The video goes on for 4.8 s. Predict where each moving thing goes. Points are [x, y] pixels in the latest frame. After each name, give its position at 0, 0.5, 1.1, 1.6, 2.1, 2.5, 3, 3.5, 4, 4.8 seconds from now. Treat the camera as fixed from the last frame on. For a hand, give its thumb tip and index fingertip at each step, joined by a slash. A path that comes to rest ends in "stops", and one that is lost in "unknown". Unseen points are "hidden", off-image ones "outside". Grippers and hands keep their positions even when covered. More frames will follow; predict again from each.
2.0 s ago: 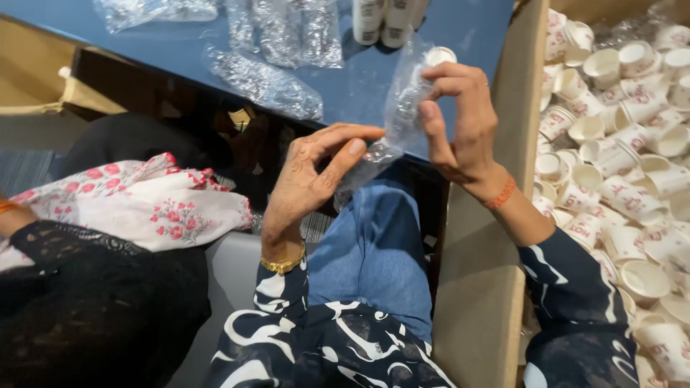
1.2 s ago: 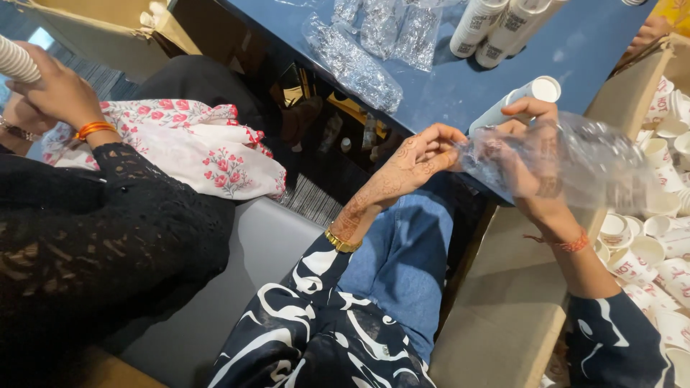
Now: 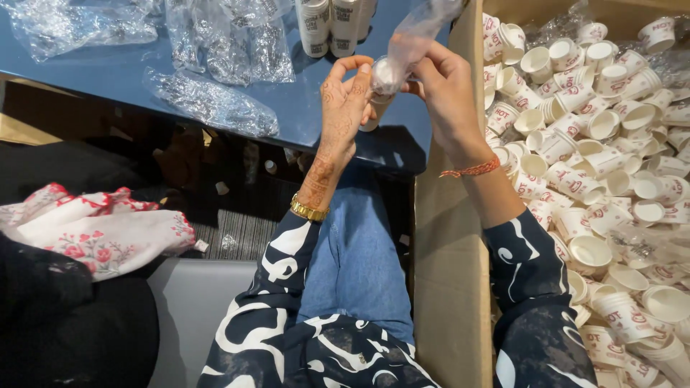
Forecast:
clear plastic sleeve: [415, 38] [413, 39] [409, 57] [399, 67] [393, 78] [391, 76] [386, 69] [383, 69] [384, 72] [383, 86]
tall stack of paper cups: [379, 92] [379, 92] [379, 87] [383, 90] [384, 91] [384, 83] [381, 77] [382, 72] [383, 74] [384, 87]
left hand: [367, 65]/[371, 65] [362, 67]/[365, 67] [358, 77]/[361, 79] [358, 95]/[357, 96] [353, 109]/[348, 92] [350, 103]/[345, 76] [350, 99]/[345, 78] [386, 100]/[363, 62] [384, 106]/[362, 68] [362, 102]/[368, 71]
right hand: [412, 51]/[394, 41] [411, 61]/[399, 53] [399, 77]/[391, 84] [398, 101]/[387, 93] [391, 107]/[385, 96] [393, 103]/[387, 89] [395, 94]/[388, 84] [383, 101]/[383, 89] [393, 102]/[393, 87] [378, 116]/[409, 84]

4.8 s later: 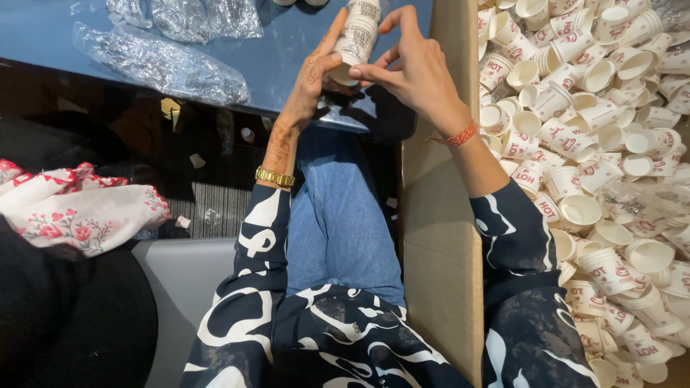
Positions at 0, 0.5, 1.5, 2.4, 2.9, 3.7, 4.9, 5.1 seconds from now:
clear plastic sleeve: [357, 34] [347, 43] [355, 32] [355, 49] [349, 47] [357, 48] [361, 57] [363, 54]
tall stack of paper cups: [357, 37] [347, 45] [355, 32] [355, 49] [349, 47] [357, 48] [361, 57] [363, 54]
left hand: [334, 56]/[339, 16] [342, 75]/[341, 21] [335, 54]/[329, 46] [351, 60]/[339, 66] [344, 62]/[333, 37] [350, 66]/[336, 38] [344, 69]/[335, 68] [344, 67]/[337, 57]
right hand: [353, 72]/[387, 31] [357, 52]/[367, 52] [341, 66]/[347, 81] [363, 45]/[372, 46] [362, 71]/[361, 65] [352, 87]/[351, 76] stops

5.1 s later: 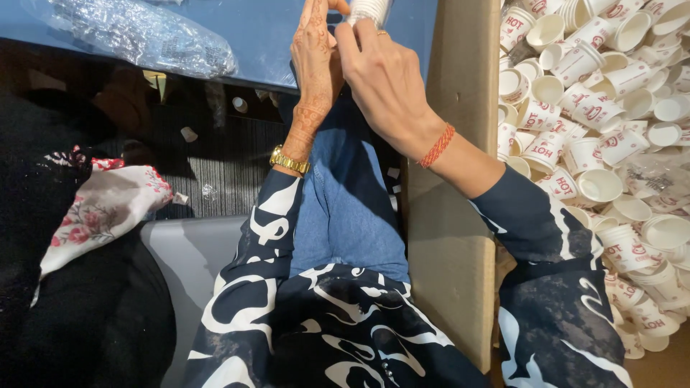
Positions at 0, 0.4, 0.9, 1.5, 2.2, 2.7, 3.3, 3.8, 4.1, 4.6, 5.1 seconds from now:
clear plastic sleeve: [368, 11] [357, 23] [365, 15] outside outside outside [352, 1] [361, 6] [363, 12] [362, 9] [369, 11]
tall stack of paper cups: [368, 11] [361, 17] [365, 15] outside outside outside [352, 1] [361, 6] [363, 12] [362, 9] [369, 11]
left hand: [346, 28]/[338, 15] [358, 31]/[345, 16] [347, 25]/outside [344, 37]/outside [367, 48]/[365, 41] [365, 44]/[367, 2] [330, 35]/outside [344, 40]/[348, 7] [360, 46]/[355, 13] [357, 45]/[353, 12] [347, 46]/[338, 12]
right hand: [353, 55]/[350, 39] [373, 43]/[379, 12] [357, 64]/[350, 27] [358, 35]/[376, 24] [383, 15]/[402, 21] [372, 39]/[390, 43] [351, 55]/[370, 53] [362, 45]/[385, 47] [369, 44]/[389, 50] [371, 42]/[387, 46] [367, 52]/[384, 51]

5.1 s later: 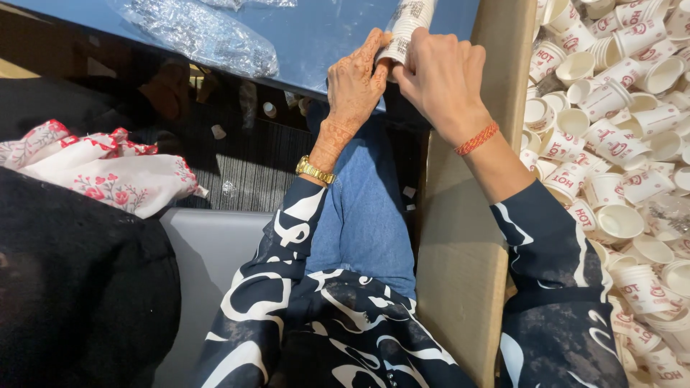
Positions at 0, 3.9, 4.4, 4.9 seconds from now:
left hand: [382, 60]/[378, 28] outside outside outside

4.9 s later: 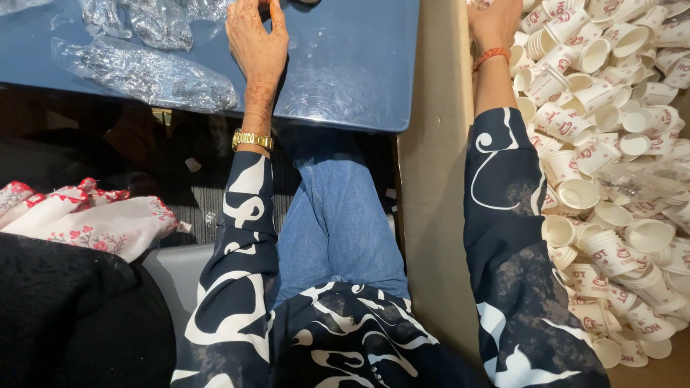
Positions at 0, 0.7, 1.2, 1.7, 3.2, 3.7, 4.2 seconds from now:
white paper cup with red print: hidden hidden hidden [389, 17] [317, 41] [331, 49] [323, 52]
left hand: [277, 2]/[271, 5] outside/[275, 1] outside/[280, 2] [290, 0]/[285, 4] [330, 32]/[314, 14] [343, 69]/[322, 26] [336, 56]/[311, 23]
right hand: [467, 1]/outside [464, 30]/outside unknown

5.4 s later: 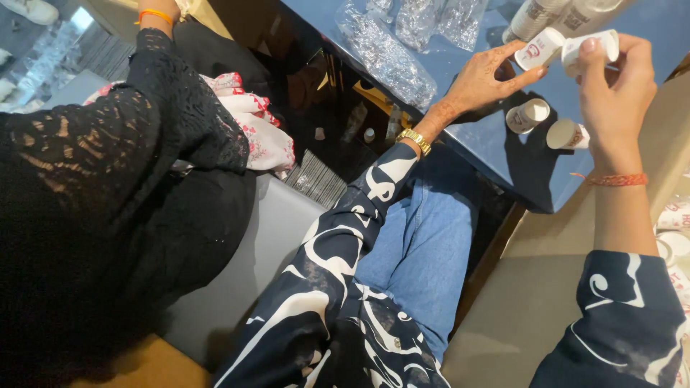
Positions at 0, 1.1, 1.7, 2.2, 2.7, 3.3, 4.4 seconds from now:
white paper cup with red print: [527, 115] [527, 115] [527, 115] [527, 115] [527, 115] hidden [550, 116]
white paper cup with red print: [567, 135] hidden [573, 114] [534, 105] [534, 102] hidden [546, 112]
white paper cup with red print: [538, 50] [514, 47] [515, 45] [518, 50] [533, 70] [542, 96] [552, 109]
white paper cup with red print: [591, 52] [522, 41] [521, 39] [522, 46] [539, 65] [543, 90] [557, 104]
left hand: [541, 82]/[536, 53] [530, 60]/[515, 32] [534, 59]/[525, 27] [536, 64]/[529, 27] [546, 85]/[544, 53] [550, 116]/[555, 87] [557, 130]/[549, 98]
right hand: [586, 40]/[598, 42] [520, 142]/[556, 94] [577, 133]/[589, 97] [554, 118]/[553, 75] [536, 121]/[575, 80] [535, 131]/[588, 77] outside

